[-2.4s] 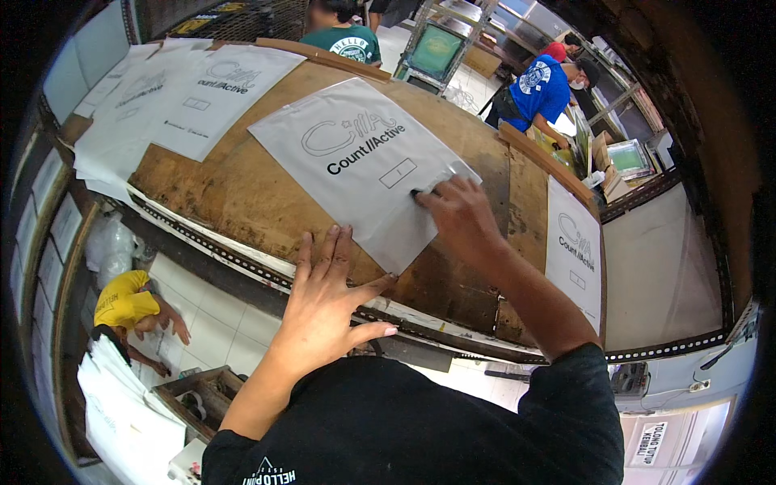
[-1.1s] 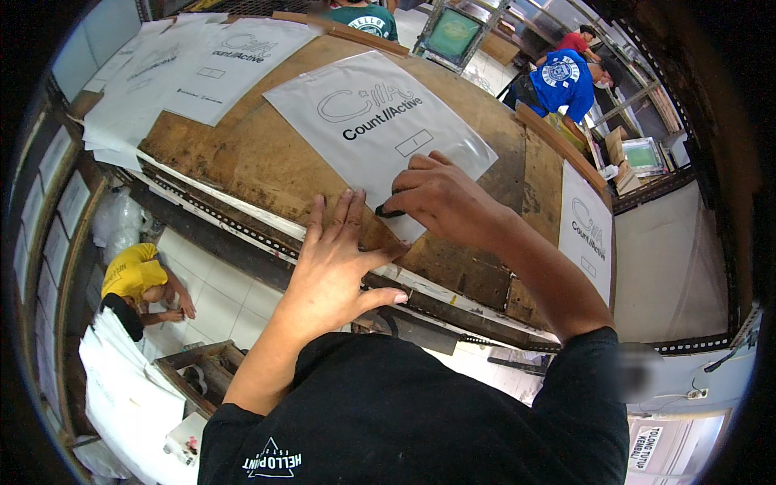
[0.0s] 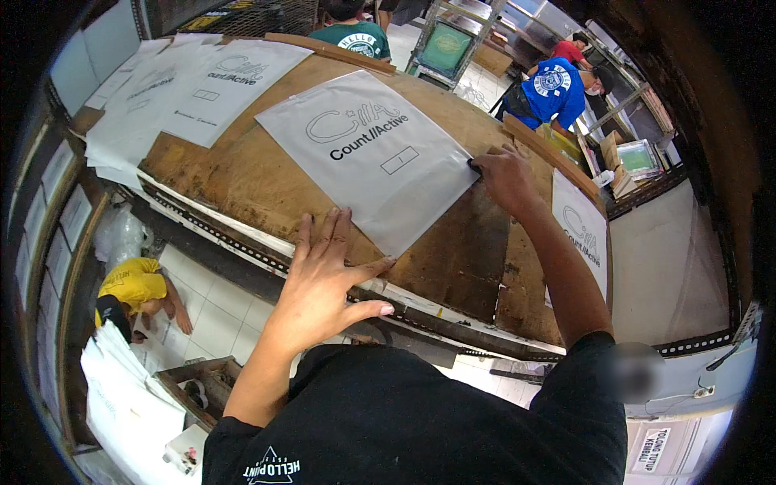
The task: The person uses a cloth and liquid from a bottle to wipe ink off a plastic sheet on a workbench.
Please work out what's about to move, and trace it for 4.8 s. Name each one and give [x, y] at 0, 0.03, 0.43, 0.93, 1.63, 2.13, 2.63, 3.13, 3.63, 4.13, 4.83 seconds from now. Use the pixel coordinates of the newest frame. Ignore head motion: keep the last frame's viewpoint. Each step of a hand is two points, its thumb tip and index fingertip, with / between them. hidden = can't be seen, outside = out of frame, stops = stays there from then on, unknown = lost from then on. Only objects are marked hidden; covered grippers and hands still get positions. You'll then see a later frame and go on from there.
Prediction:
small black cloth scrap: [474, 166] [478, 161] [371, 222] [431, 171] [429, 192] [399, 194] [475, 142] [390, 232] [483, 159] [370, 219] [394, 244]
right hand: [486, 166]/[475, 160] [484, 166]/[473, 159] [393, 247]/[377, 229] [447, 184]/[437, 173] [449, 200]/[435, 191] [419, 215]/[406, 200] [481, 146]/[472, 140] [415, 252]/[397, 236] [492, 164]/[481, 156] [397, 227]/[378, 218] [420, 261]/[404, 251]

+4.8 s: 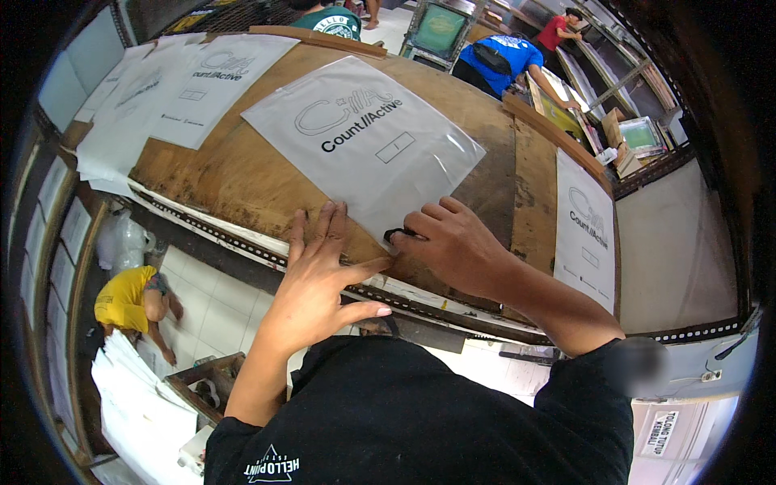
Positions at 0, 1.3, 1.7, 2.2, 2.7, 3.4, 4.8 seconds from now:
small black cloth scrap: [394, 235] [393, 178] [462, 129] [375, 212] [460, 134] [397, 181] [382, 219]
right hand: [421, 252]/[404, 241] [410, 193]/[399, 182] [472, 130]/[464, 127] [404, 225]/[384, 211] [475, 142]/[464, 138] [418, 201]/[405, 185] [409, 224]/[388, 214]

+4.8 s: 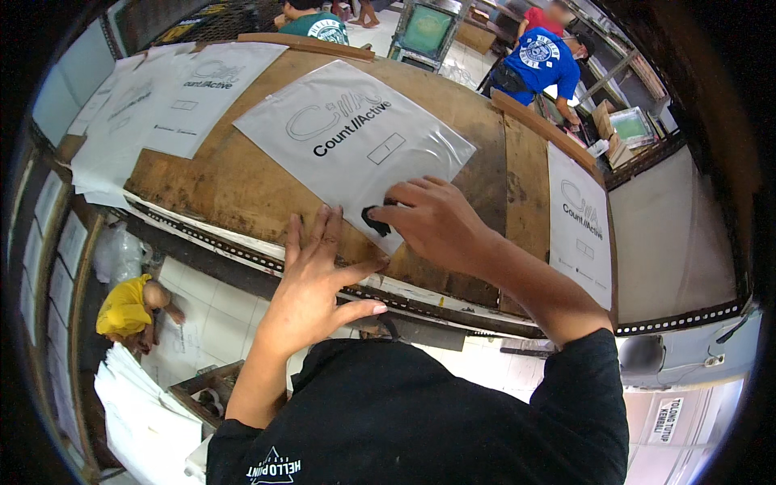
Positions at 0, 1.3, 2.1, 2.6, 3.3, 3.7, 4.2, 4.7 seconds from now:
translucent printed plastic sheet: [353, 139] [350, 137] [331, 124] [337, 124] [346, 132] [337, 132] [343, 132] [325, 132]
small black cloth scrap: [375, 219] [477, 134] [547, 293] [547, 290] [452, 204] [486, 225] [513, 288] [527, 304]
left hand: [383, 310]/[376, 266] [376, 308]/[364, 259] [273, 244]/[242, 167] [291, 256]/[258, 164] [315, 261]/[298, 184] [290, 155]/[265, 113] [288, 127]/[256, 107] [245, 109]/[239, 101]
right hand: [402, 224]/[380, 215] [500, 134]/[488, 128] [560, 296]/[559, 284] [558, 295]/[559, 282] [482, 201]/[463, 189] [514, 229]/[504, 212] [529, 289]/[529, 279] [536, 304]/[536, 290]

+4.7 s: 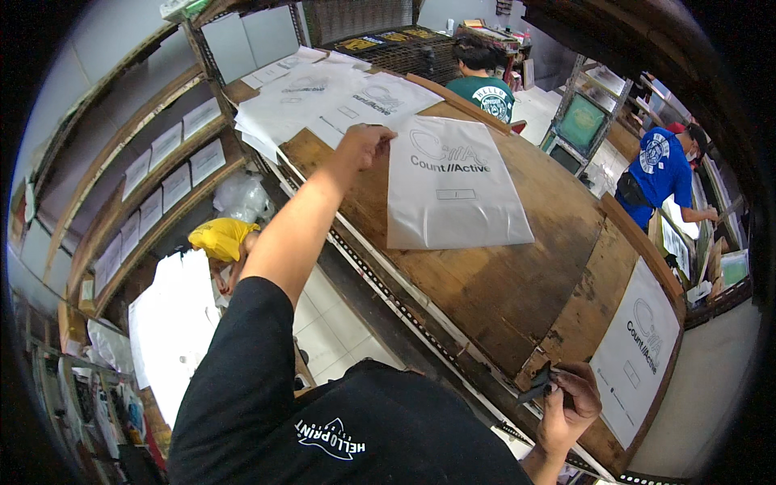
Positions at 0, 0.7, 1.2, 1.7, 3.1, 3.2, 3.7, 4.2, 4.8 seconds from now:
translucent printed plastic sheet: [451, 181] [394, 146] [432, 132] [418, 153] [420, 153] [420, 153] [424, 155] [429, 157] [434, 159]
small black cloth scrap: [537, 384] [541, 383] [534, 372] [507, 361] [496, 365] [497, 364] [505, 372] [513, 381] [528, 386]
left hand: [395, 137]/[392, 128] [362, 85]/[363, 79] [419, 67]/[423, 63] [348, 142]/[340, 135] [439, 193]/[418, 172] [446, 193]/[425, 172] [445, 182]/[465, 195] [450, 194]/[472, 205] [471, 193]/[490, 208]
right hand: [544, 387]/[552, 377] [550, 387]/[556, 379] [544, 376]/[549, 368] [519, 367]/[522, 357] [506, 366]/[512, 358] [507, 366]/[512, 359] [514, 375]/[520, 368] [524, 383]/[527, 373] [538, 388]/[544, 380]

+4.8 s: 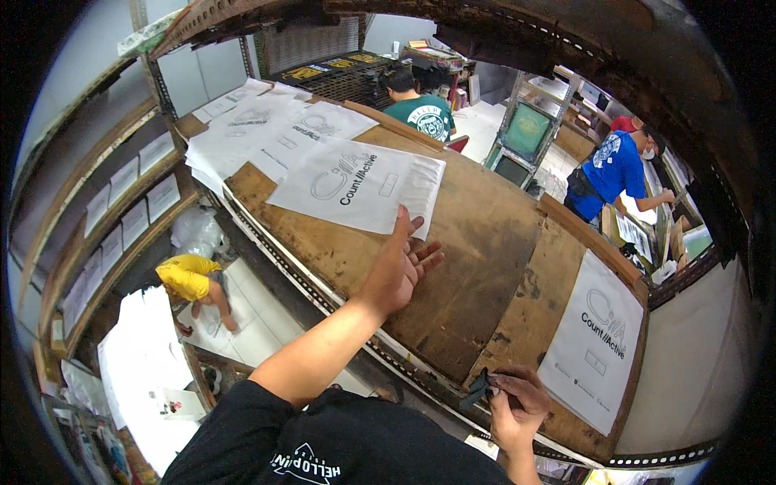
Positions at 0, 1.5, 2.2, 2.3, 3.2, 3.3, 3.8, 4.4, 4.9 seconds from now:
translucent printed plastic sheet: [363, 182] [360, 191] [346, 195] stops
small black cloth scrap: [477, 389] [459, 412] [339, 438] [349, 440] [315, 380] [309, 384] [266, 376] [265, 387] [318, 381]
large black cloth: hidden hidden hidden hidden [199, 482] [193, 480] [212, 468] [215, 468] [210, 465]
left hand: [396, 210]/[422, 222] [360, 229]/[400, 256] [219, 331]/[251, 329] [223, 335]/[254, 333] [223, 451]/[234, 451] [205, 462]/[215, 463] [216, 469]/[208, 471] [217, 471]/[212, 473] [210, 470]/[206, 470]
right hand: [488, 390]/[492, 382] [473, 411]/[471, 404] [361, 438]/[347, 427] [366, 438]/[354, 427] [323, 384]/[316, 371] [314, 387]/[309, 374] [274, 384]/[268, 371] [272, 391]/[263, 379] [327, 384]/[315, 372]

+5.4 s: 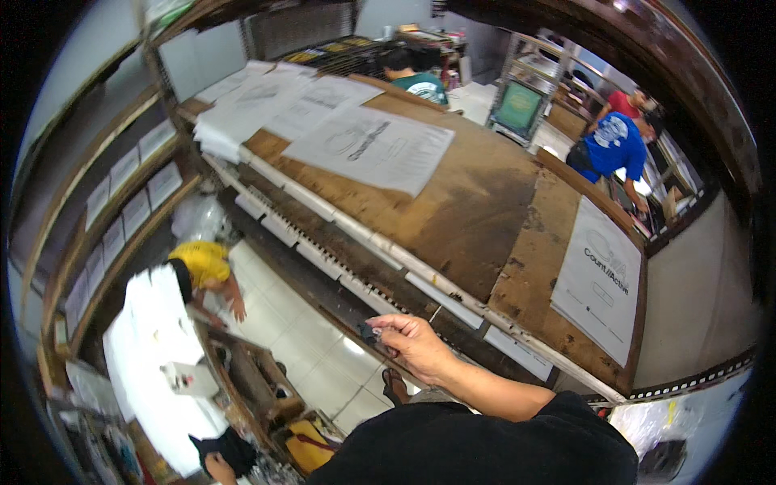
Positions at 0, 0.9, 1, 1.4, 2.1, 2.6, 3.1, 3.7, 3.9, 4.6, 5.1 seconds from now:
small black cloth scrap: [369, 331] [298, 362] [276, 380] outside outside [296, 388] [334, 317] [273, 334] [261, 315] [284, 256] [341, 197]
white plastic bottle: [190, 380] [190, 380] [190, 380] [190, 380] [190, 380] [190, 380] [190, 380] [190, 380] [190, 380] [197, 341] [278, 238]
left hand: [215, 453]/[212, 454] outside outside outside outside [282, 388]/[279, 387] [324, 317]/[329, 311] [265, 342]/[260, 327] [219, 378]/[211, 389] [204, 352]/[176, 342] [273, 267]/[241, 210]
right hand: [376, 337]/[364, 325] [310, 366]/[299, 355] [289, 385]/[275, 375] [241, 470]/[238, 468] [260, 473]/[271, 483] [303, 392]/[294, 386] [341, 318]/[338, 310] [280, 333]/[266, 323] [266, 326]/[261, 311] [287, 257]/[282, 242] [347, 209]/[345, 186]

